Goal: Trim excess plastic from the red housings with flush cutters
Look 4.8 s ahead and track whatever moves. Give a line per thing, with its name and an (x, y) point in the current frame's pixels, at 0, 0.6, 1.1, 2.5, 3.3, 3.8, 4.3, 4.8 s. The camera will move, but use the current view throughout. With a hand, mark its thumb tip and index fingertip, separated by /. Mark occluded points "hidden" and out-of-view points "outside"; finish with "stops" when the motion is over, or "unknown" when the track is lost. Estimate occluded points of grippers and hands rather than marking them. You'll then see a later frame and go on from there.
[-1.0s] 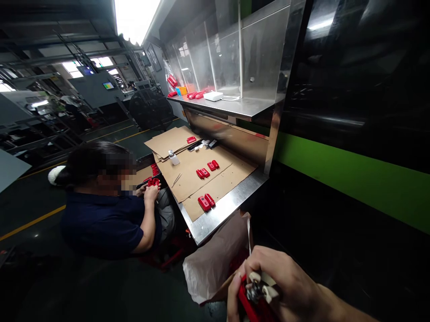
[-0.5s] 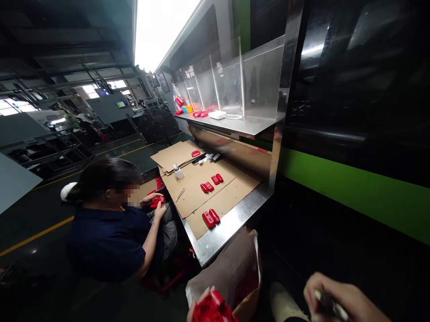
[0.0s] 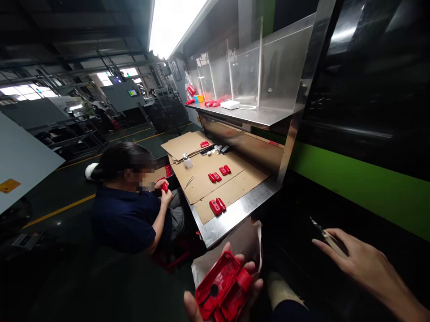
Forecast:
flush cutters with cream handles: (329, 239) (293, 262) (249, 306) (253, 304) (270, 301) (271, 312) (343, 236) (333, 251)
red plastic housing: hidden (240, 303) outside outside (259, 301) (263, 290) (231, 306) (231, 302)
right hand: (317, 240)/(323, 239) (303, 274)/(282, 245) outside/(242, 275) (255, 317)/(255, 286) outside/(260, 319) (264, 315)/(265, 318) (343, 243)/(329, 226) (320, 253)/(320, 241)

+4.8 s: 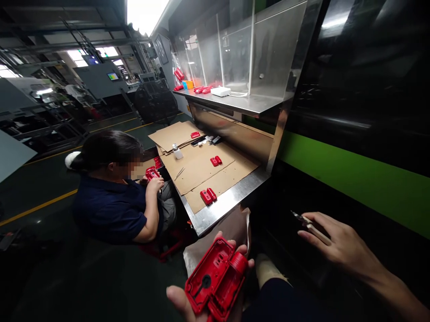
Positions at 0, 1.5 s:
flush cutters with cream handles: (312, 229) (254, 288)
left hand: (165, 286)/(221, 243) (179, 284)/(214, 241)
right hand: (300, 232)/(301, 222) (253, 308)/(251, 271)

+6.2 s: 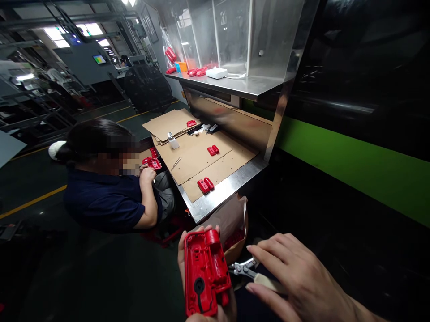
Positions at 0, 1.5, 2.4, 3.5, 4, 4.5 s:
flush cutters with cream handles: (254, 273) (253, 269) (242, 207) hidden hidden (261, 209)
red plastic housing: (206, 271) (215, 254) (214, 211) hidden (196, 159) (196, 159)
red plastic housing: (206, 185) (206, 185) (206, 185) (206, 185) (211, 182) (237, 223)
left hand: outside/(178, 240) (173, 246)/(215, 219) (176, 200)/(214, 180) unknown
right hand: (252, 281)/(248, 255) (254, 283)/(245, 247) (244, 213)/(241, 200) unknown

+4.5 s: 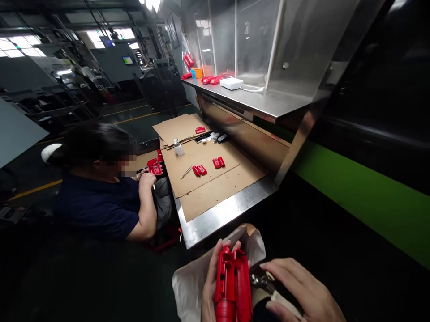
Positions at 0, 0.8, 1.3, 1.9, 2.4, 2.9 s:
flush cutters with cream handles: (270, 288) outside outside outside outside outside
red plastic housing: (233, 286) outside outside outside outside outside
left hand: (228, 270)/(216, 245) outside/(219, 303) unknown
right hand: (269, 320)/(263, 278) outside outside outside outside outside

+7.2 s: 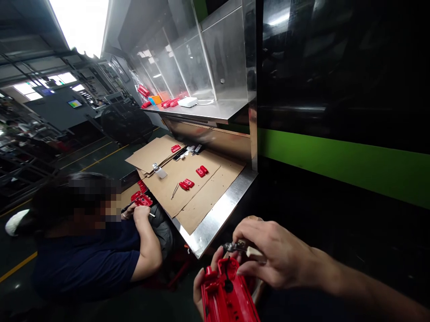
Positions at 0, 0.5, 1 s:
flush cutters with cream handles: (243, 249) (245, 262) (301, 209)
red plastic housing: (227, 293) (246, 296) (179, 292)
left hand: (231, 286)/(219, 257) (205, 285)/(207, 271) (123, 212)/(137, 202)
right hand: (238, 274)/(238, 251) (245, 272)/(237, 273) (305, 212)/(299, 213)

